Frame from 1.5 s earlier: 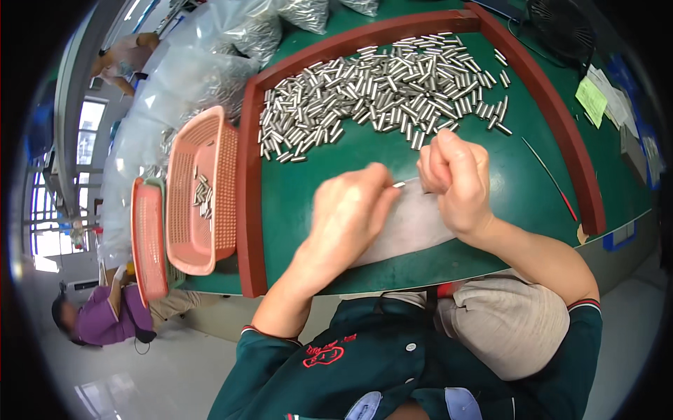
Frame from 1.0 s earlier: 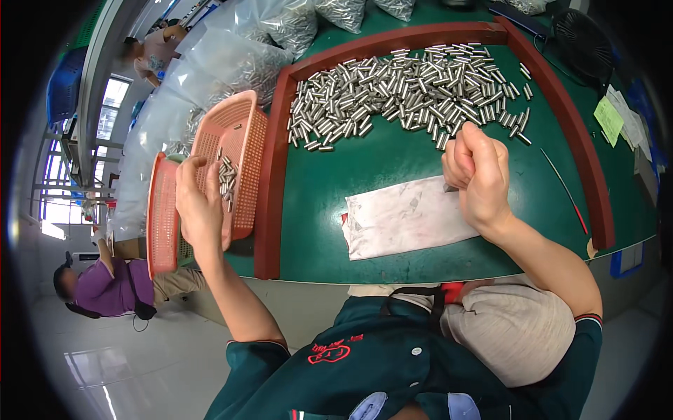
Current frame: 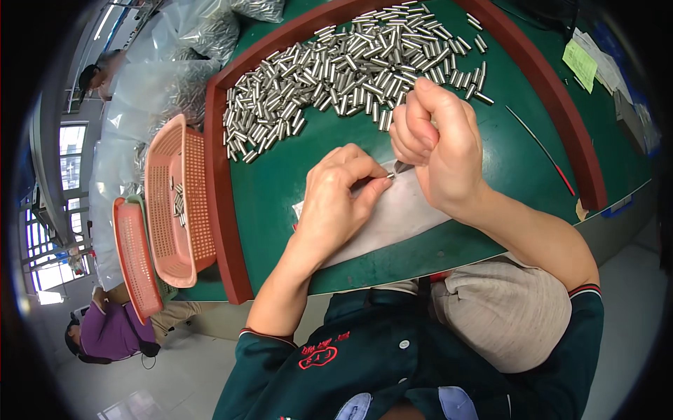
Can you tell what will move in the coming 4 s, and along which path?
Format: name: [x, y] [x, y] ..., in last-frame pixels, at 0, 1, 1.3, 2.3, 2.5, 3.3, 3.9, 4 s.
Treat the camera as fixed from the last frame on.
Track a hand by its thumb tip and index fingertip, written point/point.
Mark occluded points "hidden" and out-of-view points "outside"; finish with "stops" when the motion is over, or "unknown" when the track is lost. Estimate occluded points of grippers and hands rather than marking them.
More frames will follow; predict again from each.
dark metal deburring blade: [402, 167] [398, 169] [404, 160] [428, 128] [431, 127] [409, 159] [403, 160] [403, 161]
left hand: [382, 184]/[377, 179] [382, 187]/[377, 183] [383, 187]/[379, 182] [358, 123]/[357, 138] [380, 126]/[370, 124] [386, 183]/[375, 176] stops
right hand: [418, 83]/[433, 140] [420, 89]/[434, 148] [407, 110]/[418, 162] [464, 50]/[469, 105] [465, 48]/[469, 101] [430, 71]/[445, 127] [423, 79]/[440, 133] [423, 79]/[440, 134]

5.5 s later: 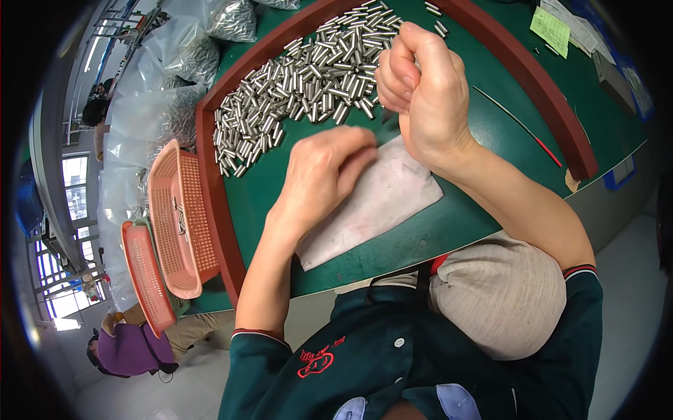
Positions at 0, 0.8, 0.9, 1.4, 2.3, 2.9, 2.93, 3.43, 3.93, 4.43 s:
dark metal deburring blade: [388, 115] [368, 155] [365, 154] [364, 158] [359, 156] [366, 162] [366, 162] [370, 161] [365, 162] [365, 155]
small steel tube: hidden [367, 169] [366, 168] [366, 170] [366, 170] [306, 144] [307, 144] [308, 161] hidden hidden
small steel tube: hidden hidden hidden hidden hidden hidden hidden hidden [342, 114] [363, 169]
left hand: [365, 153]/[362, 148] [359, 178]/[353, 177] [359, 178]/[353, 177] [359, 180]/[354, 178] [360, 180]/[353, 178] [296, 143]/[310, 136] [297, 143]/[310, 137] [285, 137]/[302, 147] [336, 126]/[330, 125] [354, 180]/[347, 180]
right hand: [406, 28]/[419, 82] [370, 70]/[392, 117] [369, 70]/[392, 117] [368, 77]/[391, 127] [365, 82]/[389, 136] [369, 78]/[393, 127] [368, 79]/[393, 127] [368, 79]/[391, 128] [363, 74]/[386, 122] [374, 74]/[394, 123]

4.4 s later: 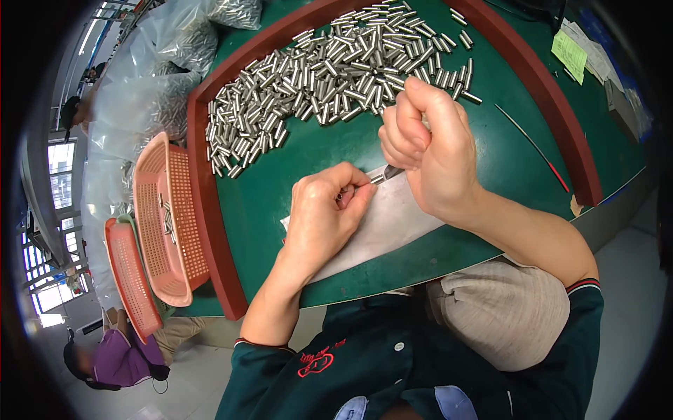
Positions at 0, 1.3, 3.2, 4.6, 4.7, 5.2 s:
dark metal deburring blade: [392, 171] hidden hidden [385, 180] [383, 181] [385, 186]
right hand: [410, 82]/[427, 140] [391, 109]/[413, 169] unknown

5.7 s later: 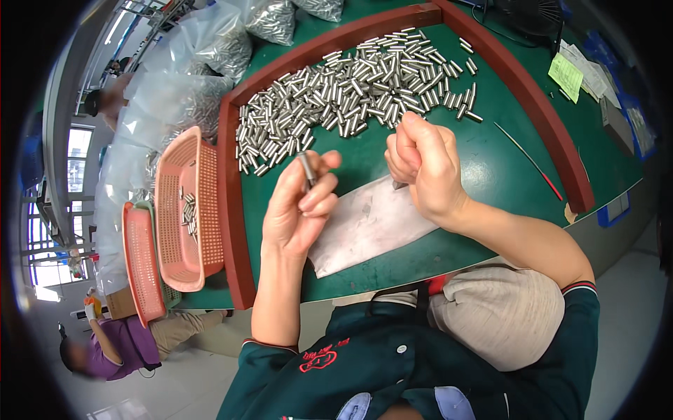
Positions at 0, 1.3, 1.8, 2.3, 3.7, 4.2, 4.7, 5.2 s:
small steel tube: hidden hidden [384, 185] [385, 187] [369, 172] hidden hidden hidden
left hand: [290, 159]/[307, 163] [308, 148]/[302, 145] [376, 191]/[372, 185] [377, 193]/[373, 190] [366, 177]/[363, 169] [354, 124]/[339, 123] [362, 129]/[356, 125] [369, 200]/[365, 189]

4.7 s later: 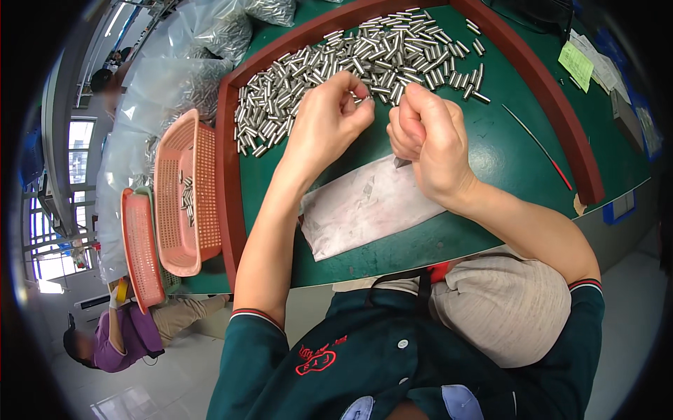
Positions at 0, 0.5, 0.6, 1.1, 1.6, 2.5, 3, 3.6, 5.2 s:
small steel tube: hidden [377, 173] [370, 178] [387, 178] [388, 178] [292, 136] hidden hidden hidden
small steel tube: hidden [384, 123] [384, 123] [384, 123] [384, 123] hidden hidden [383, 174] [387, 171]
left hand: [364, 109]/[357, 105] [370, 183]/[366, 172] [365, 186]/[362, 174] [382, 186]/[372, 182] [384, 186]/[373, 185] [282, 141]/[294, 130] [291, 173]/[278, 184] [374, 185]/[370, 176] [384, 187]/[373, 184]

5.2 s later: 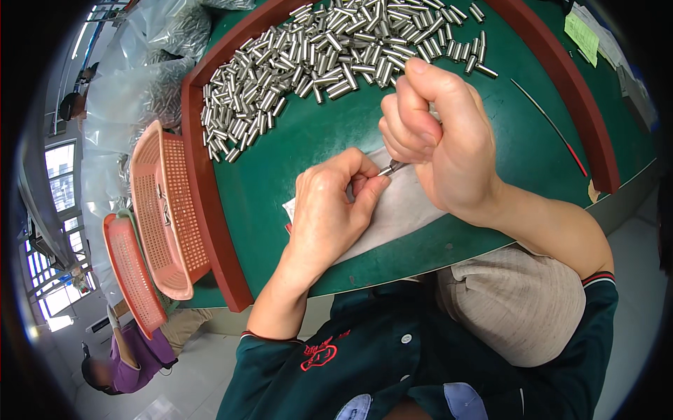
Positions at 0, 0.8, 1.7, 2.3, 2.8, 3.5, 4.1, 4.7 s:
small steel tube: hidden hidden [309, 84] [378, 183] [375, 181] [383, 178] stops
left hand: [379, 183]/[366, 180] [379, 177]/[368, 179] [322, 90]/[312, 83] [369, 190]/[361, 179] [379, 186]/[361, 182] [379, 187]/[367, 185] [381, 189]/[369, 187] [383, 186]/[371, 189]
right hand: [414, 64]/[438, 134] [391, 103]/[420, 169] [403, 64]/[431, 126] unknown

